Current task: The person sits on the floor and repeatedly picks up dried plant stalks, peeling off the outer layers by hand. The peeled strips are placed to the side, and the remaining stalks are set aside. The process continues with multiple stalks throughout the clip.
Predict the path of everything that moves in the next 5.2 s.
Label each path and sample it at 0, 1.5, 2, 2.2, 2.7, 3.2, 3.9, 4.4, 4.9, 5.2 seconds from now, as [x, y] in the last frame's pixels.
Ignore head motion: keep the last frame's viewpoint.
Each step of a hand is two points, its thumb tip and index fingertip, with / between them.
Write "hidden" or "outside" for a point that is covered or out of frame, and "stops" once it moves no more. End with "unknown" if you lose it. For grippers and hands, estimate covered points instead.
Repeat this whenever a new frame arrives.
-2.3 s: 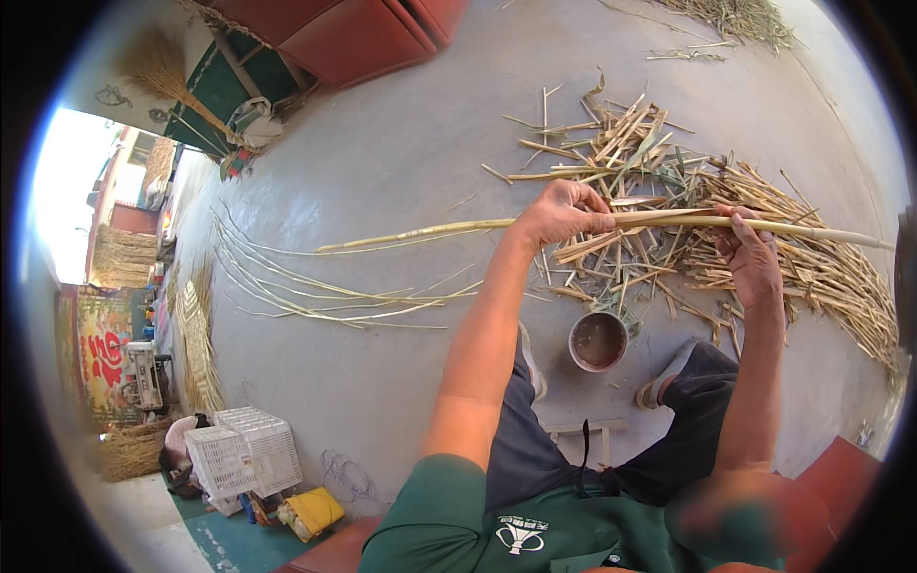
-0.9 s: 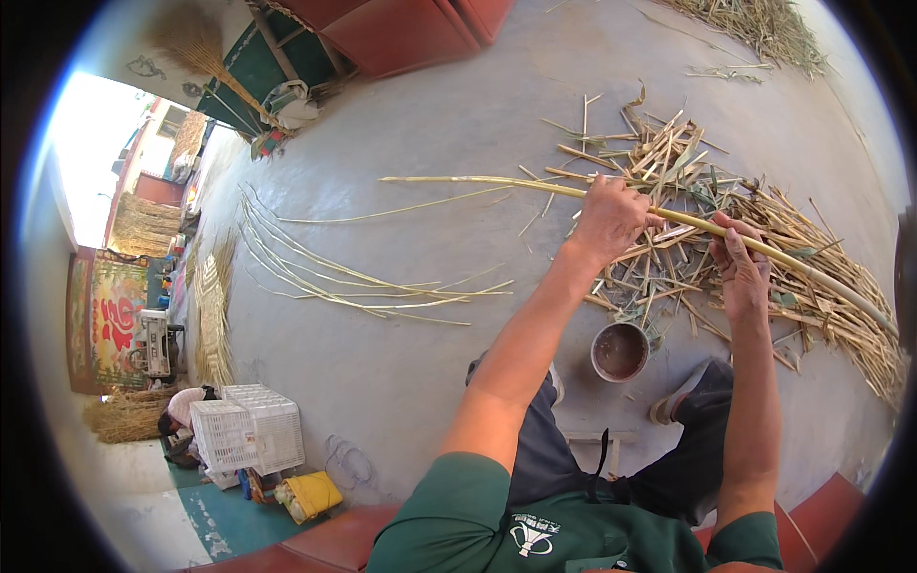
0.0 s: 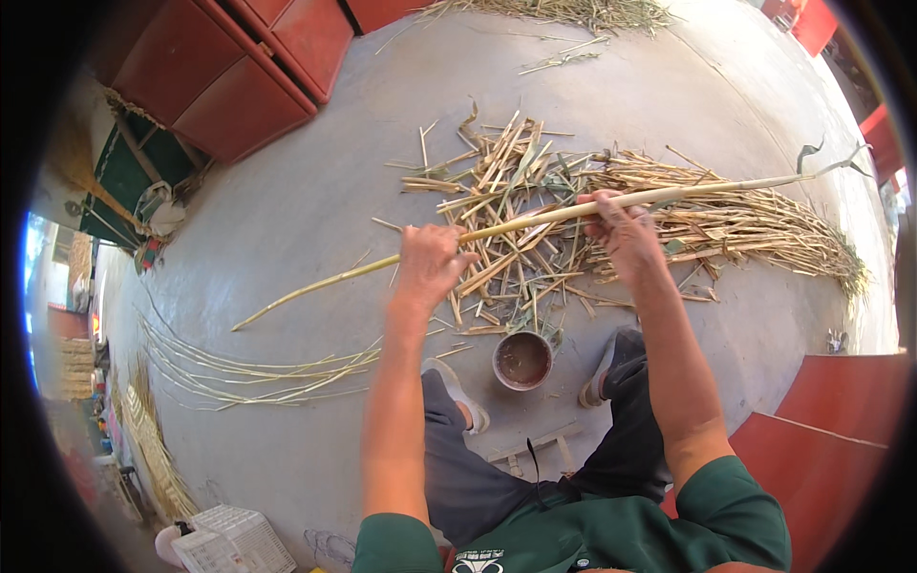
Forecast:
long yellow-green stalk: [494, 231] [520, 232] [429, 277] [437, 284] [496, 266] [501, 248] [507, 246] [502, 244] [497, 247] [470, 235]
left hand: [475, 255]/[462, 241] [460, 259]/[447, 252] [505, 261]/[492, 256] [519, 267]/[508, 255] [460, 221]/[431, 211] [483, 266]/[475, 259] [498, 255]/[492, 248] [491, 255]/[483, 248] [480, 257]/[472, 247] [453, 242]/[444, 237]
right hand: [601, 197]/[591, 199] [604, 196]/[596, 199] [622, 195]/[613, 194] [618, 196]/[610, 194] [591, 203]/[583, 205] [604, 191]/[592, 184] [564, 213]/[555, 218] [555, 223]/[546, 232] [547, 237]/[538, 248] [562, 231]/[554, 238]

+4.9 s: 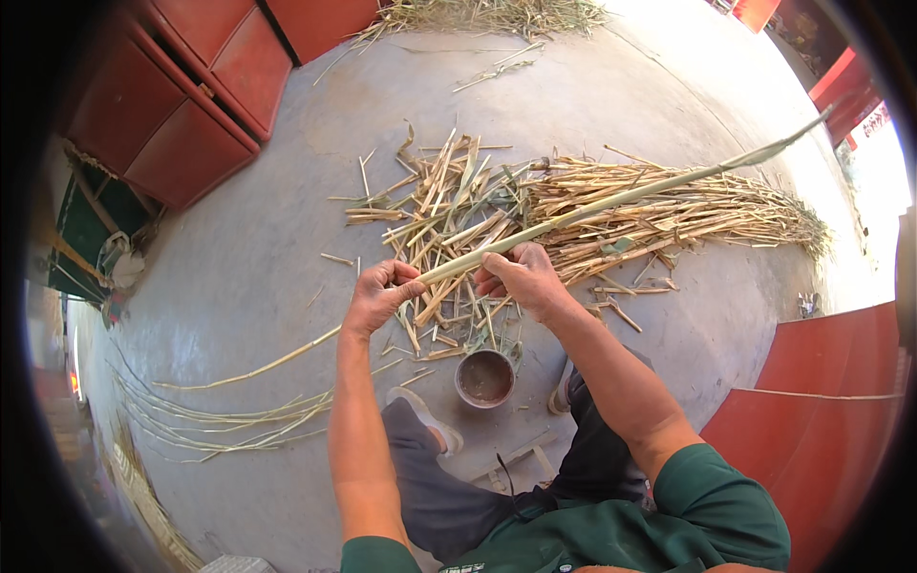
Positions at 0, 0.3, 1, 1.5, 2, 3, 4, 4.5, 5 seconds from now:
long yellow-green stalk: [437, 274] [409, 265] [418, 263] [422, 262] [408, 271] [379, 299] [369, 301] [369, 301] [358, 302]
left hand: [422, 285]/[414, 276] [394, 274]/[385, 269] [412, 275]/[403, 269] [430, 268]/[422, 264] [438, 268]/[425, 259] [404, 300]/[394, 295] [381, 296]/[374, 302] [390, 297]/[382, 300] [392, 293]/[385, 289]
right hand: [485, 258]/[477, 269] [500, 249]/[494, 256] [541, 203]/[528, 194] [514, 213]/[515, 214] [492, 234]/[490, 227] [496, 256]/[480, 234] [505, 239]/[515, 218] [495, 218]/[493, 218] [538, 195]/[535, 205]

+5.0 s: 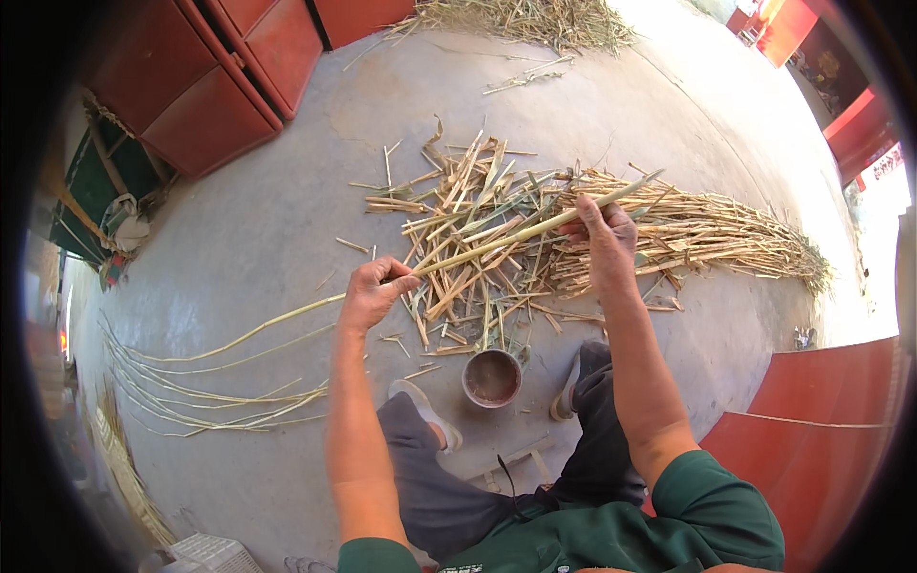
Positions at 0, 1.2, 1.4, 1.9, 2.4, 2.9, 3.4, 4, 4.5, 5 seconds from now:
long yellow-green stalk: [387, 284] [361, 296] [361, 299] [359, 293] [362, 296] [318, 306] [276, 342] [253, 366] [257, 327] [234, 354]
left hand: [420, 279]/[412, 275] [436, 276]/[429, 276] [440, 279]/[431, 279] [429, 279]/[420, 276] [435, 278]/[425, 273] [429, 280]/[422, 275] [430, 286]/[420, 278] [365, 303]/[352, 303] [298, 308]/[288, 304] [356, 315]/[348, 306]
right hand: [579, 199]/[573, 209] [542, 219]/[535, 219] [511, 240]/[503, 230] [538, 214]/[537, 221] [580, 192]/[575, 201] [507, 245]/[497, 223] [516, 234]/[511, 232] [402, 305]/[399, 307] [363, 312]/[364, 304] [491, 386]/[490, 376]

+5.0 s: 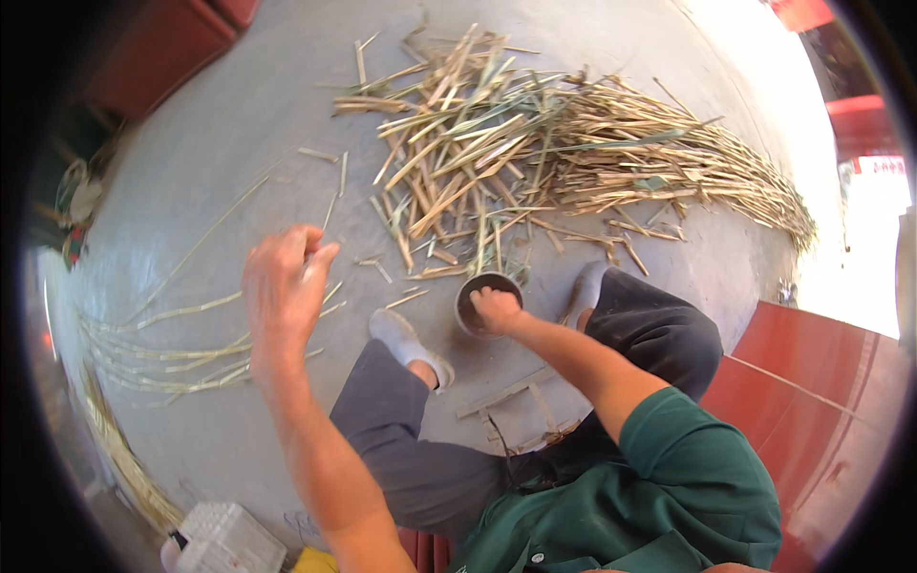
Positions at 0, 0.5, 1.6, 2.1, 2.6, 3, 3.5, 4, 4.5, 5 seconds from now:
tan stalk with dry brown leaves: hidden hidden hidden hidden hidden [680, 192] [680, 192] [735, 162] [652, 151] [593, 131]
left hand: [328, 253]/[315, 241] [389, 240]/[379, 225] [413, 239]/[401, 224] [431, 233]/[418, 220] [430, 234]/[417, 220] [432, 243]/[421, 227] [449, 241]/[443, 224] [565, 190]/[546, 159] [400, 142]/[391, 133] [449, 135]/[441, 124]
right hand: [483, 313]/[483, 301] [513, 221]/[516, 223] [630, 236]/[628, 229] [652, 227]/[650, 216] [637, 238]/[636, 232] [650, 203]/[652, 207] [663, 200]/[662, 194] [610, 153]/[608, 132] [618, 126]/[593, 138] [616, 119]/[602, 123]

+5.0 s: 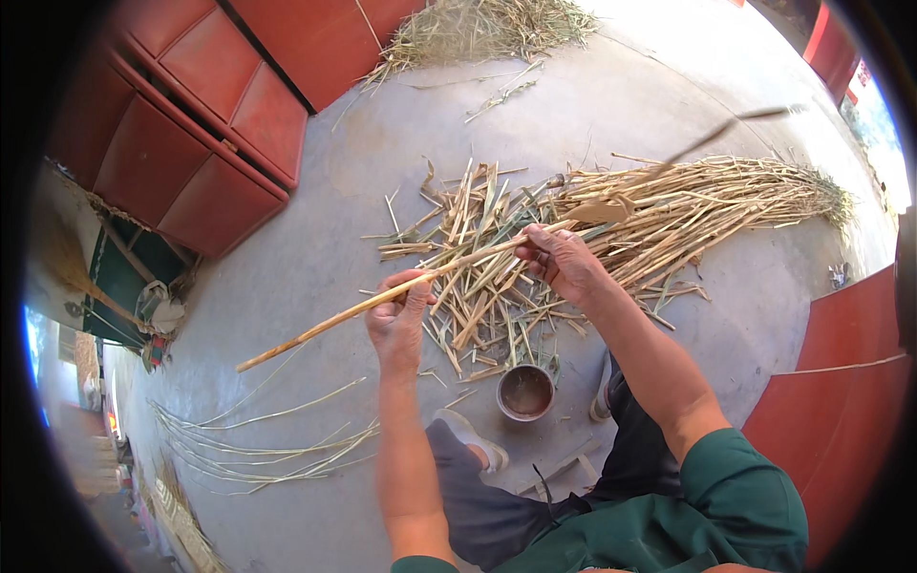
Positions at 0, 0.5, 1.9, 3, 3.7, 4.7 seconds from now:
tan stalk with dry brown leaves: [502, 248] [522, 223] [500, 257] [496, 274] [483, 268] [485, 268]
left hand: [411, 282]/[409, 275] [355, 276]/[356, 275] [462, 285]/[449, 287] [446, 316]/[436, 311] [466, 291]/[459, 295] [463, 287]/[454, 283]
right hand: [533, 226]/[527, 232] [587, 195]/[577, 199] [545, 264]/[551, 244] [568, 199]/[569, 207] [558, 217]/[550, 216] [546, 222]/[542, 229]

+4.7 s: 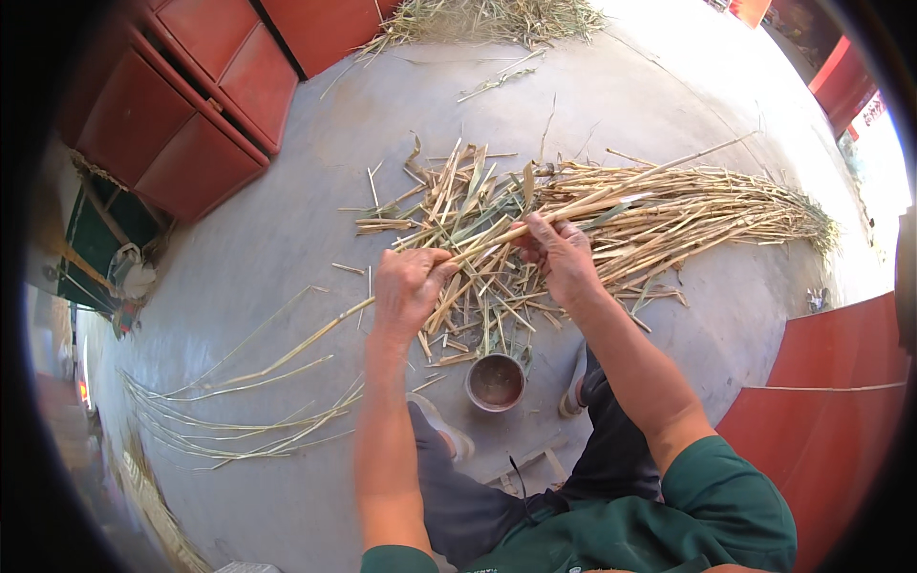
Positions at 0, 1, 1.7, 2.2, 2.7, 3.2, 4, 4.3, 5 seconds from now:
tan stalk with dry brown leaves: [473, 252] [456, 249] [429, 271] [397, 266] [424, 273] [427, 270] [421, 278] [422, 276] [412, 287]
left hand: [447, 270]/[438, 265] [376, 289]/[368, 286] [435, 276]/[428, 276] [397, 273]/[386, 274] [433, 276]/[424, 275] [428, 274]/[420, 274] [427, 279]/[419, 274] [429, 278]/[421, 276] [409, 291]/[401, 291]
right hand: [541, 211]/[536, 217] [593, 182]/[588, 194] [497, 233]/[490, 224] [591, 184]/[586, 183] [536, 196]/[533, 204] [489, 229]/[485, 224] [532, 187]/[531, 196] [483, 222]/[478, 220] [519, 189]/[517, 202]

